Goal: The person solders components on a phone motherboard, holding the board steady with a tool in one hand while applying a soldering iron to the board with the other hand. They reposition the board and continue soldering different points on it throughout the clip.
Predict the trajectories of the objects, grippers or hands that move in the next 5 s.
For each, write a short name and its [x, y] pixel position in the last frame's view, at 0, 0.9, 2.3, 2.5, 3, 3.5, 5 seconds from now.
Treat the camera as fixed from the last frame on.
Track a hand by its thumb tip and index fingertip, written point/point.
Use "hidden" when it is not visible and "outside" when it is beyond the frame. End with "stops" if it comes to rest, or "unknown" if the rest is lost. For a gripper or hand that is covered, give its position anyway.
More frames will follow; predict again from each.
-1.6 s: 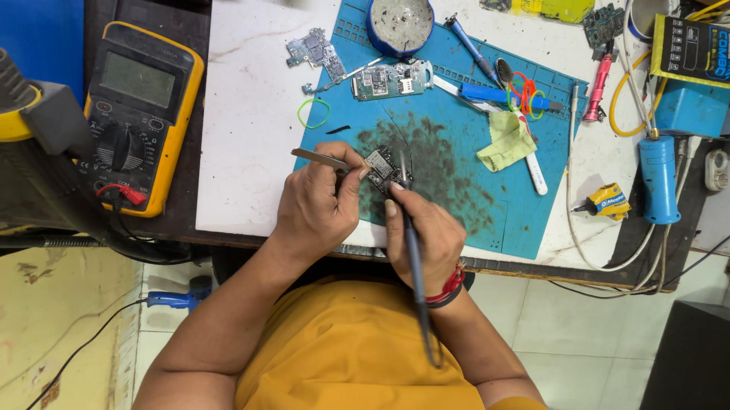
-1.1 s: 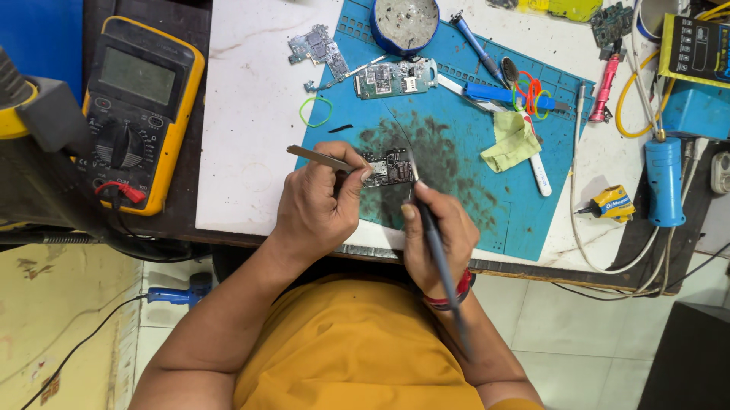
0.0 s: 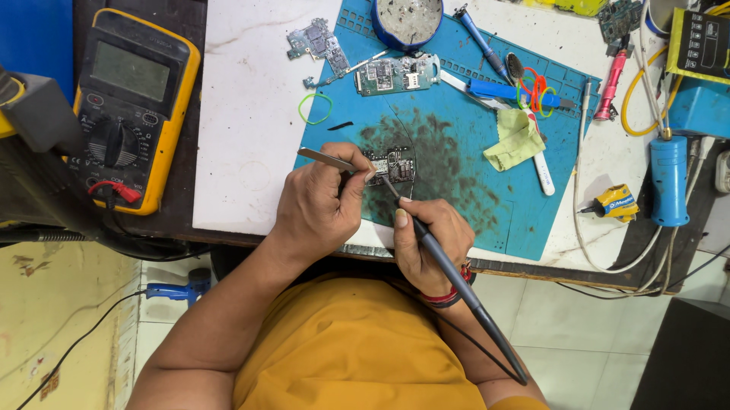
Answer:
blue-grey soldering iron: [449, 271] [483, 250] stops
right hand: [402, 208]/[408, 204] [420, 198]/[423, 201] stops

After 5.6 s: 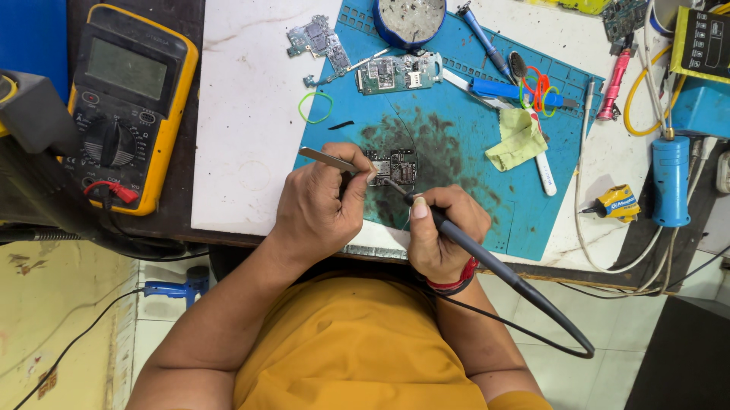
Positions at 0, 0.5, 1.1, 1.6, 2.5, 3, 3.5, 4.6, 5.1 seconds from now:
small dark phone motherboard: [391, 169] [389, 170] [376, 172] stops
blue-grey soldering iron: [479, 255] [490, 266] [478, 264] [473, 266] [468, 264] stops
right hand: [421, 198]/[425, 202] [427, 210]/[434, 217] [423, 198]/[428, 202] [416, 202]/[422, 208] stops

